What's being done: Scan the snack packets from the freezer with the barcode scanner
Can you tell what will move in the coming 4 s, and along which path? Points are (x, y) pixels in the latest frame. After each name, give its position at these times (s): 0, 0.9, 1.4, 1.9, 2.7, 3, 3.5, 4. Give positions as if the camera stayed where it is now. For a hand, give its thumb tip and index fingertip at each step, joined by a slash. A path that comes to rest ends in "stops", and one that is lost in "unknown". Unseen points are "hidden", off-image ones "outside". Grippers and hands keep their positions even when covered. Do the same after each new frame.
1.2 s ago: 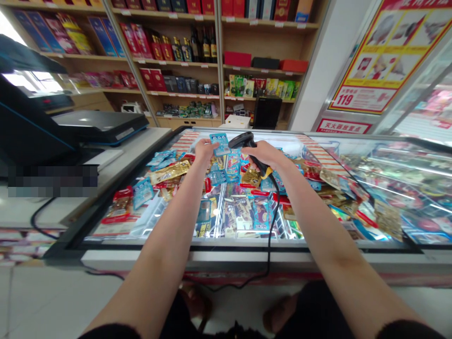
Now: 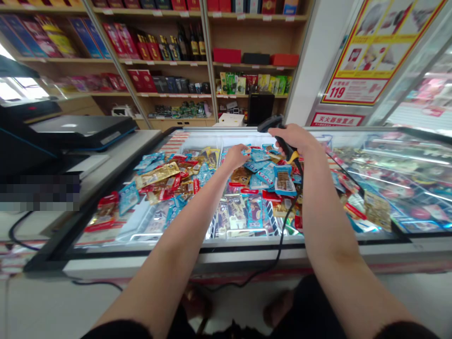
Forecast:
black barcode scanner: (280, 133) (230, 150) (233, 149) (236, 144) (236, 145) (237, 146) (252, 141) (285, 132)
long gold snack packet: (158, 174) (159, 175) (181, 165) (191, 157) (208, 142) (208, 143) (220, 146) (254, 155)
left hand: (247, 158)/(247, 150) (167, 177)/(166, 170) (186, 164)/(182, 159) unknown
right hand: (265, 134)/(273, 137) (217, 154)/(229, 156) (219, 153)/(231, 156) (225, 148)/(235, 150) (228, 151)/(239, 157) (230, 153)/(241, 159) (242, 147)/(251, 150) (272, 135)/(279, 138)

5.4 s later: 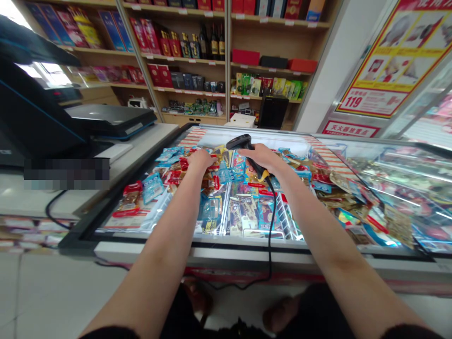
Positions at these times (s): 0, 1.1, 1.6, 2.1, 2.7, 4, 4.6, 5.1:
black barcode scanner: (248, 150) (253, 147) (256, 144) (260, 143) (258, 144) (291, 140) (304, 136) (273, 143)
red-edged snack packet: hidden hidden hidden (232, 155) (225, 141) (249, 145) (273, 156) hidden
left hand: (224, 158)/(211, 155) (236, 159)/(225, 156) (238, 162)/(226, 158) (233, 161)/(231, 155) (225, 144)/(225, 141) (251, 145)/(247, 145) (270, 158)/(271, 157) (228, 155)/(225, 151)
right hand: (237, 153)/(246, 159) (239, 149)/(250, 155) (243, 147)/(254, 152) (248, 146)/(256, 150) (246, 147)/(254, 151) (279, 141)/(286, 146) (290, 138)/(296, 142) (263, 145)/(270, 149)

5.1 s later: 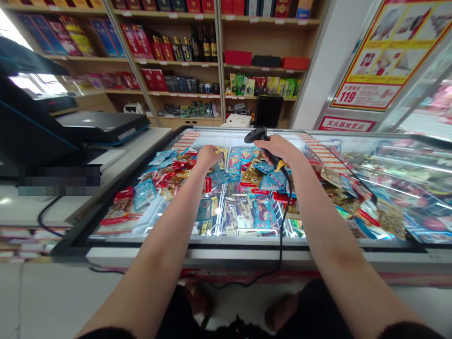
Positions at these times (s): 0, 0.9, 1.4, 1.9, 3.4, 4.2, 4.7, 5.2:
black barcode scanner: (263, 142) (244, 150) (242, 151) (241, 152) (282, 136) (270, 144) (241, 151) (242, 152)
gold snack packet: hidden (211, 158) (215, 150) (216, 150) (250, 146) hidden hidden hidden
left hand: (221, 156)/(218, 152) (213, 162)/(214, 155) (214, 155)/(214, 149) (215, 155)/(214, 149) (244, 151)/(243, 143) (234, 162)/(236, 157) (212, 173)/(212, 164) (216, 170)/(210, 156)
right hand: (253, 145)/(260, 148) (232, 154)/(241, 158) (233, 156)/(242, 161) (235, 158)/(243, 164) (269, 140)/(276, 143) (259, 149)/(267, 152) (234, 158)/(241, 162) (235, 157)/(241, 161)

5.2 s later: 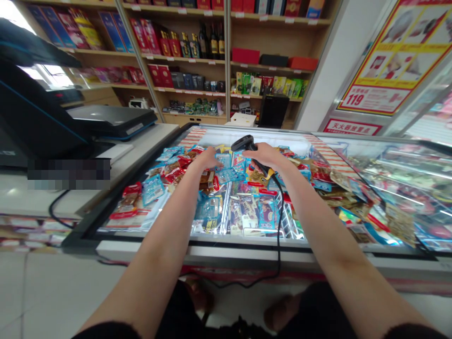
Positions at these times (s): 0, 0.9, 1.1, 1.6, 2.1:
black barcode scanner: (251, 151) (251, 147) (251, 147) (252, 147) (270, 144)
blue snack packet: (222, 161) (228, 149) (228, 149) (228, 149) (239, 150)
left hand: (222, 168)/(216, 154) (228, 154)/(224, 151) (228, 155)/(224, 152) (227, 155)/(224, 151) (242, 154)/(235, 150)
right hand: (244, 156)/(251, 160) (240, 151)/(248, 158) (241, 151)/(248, 158) (242, 151)/(250, 159) (260, 148)/(268, 153)

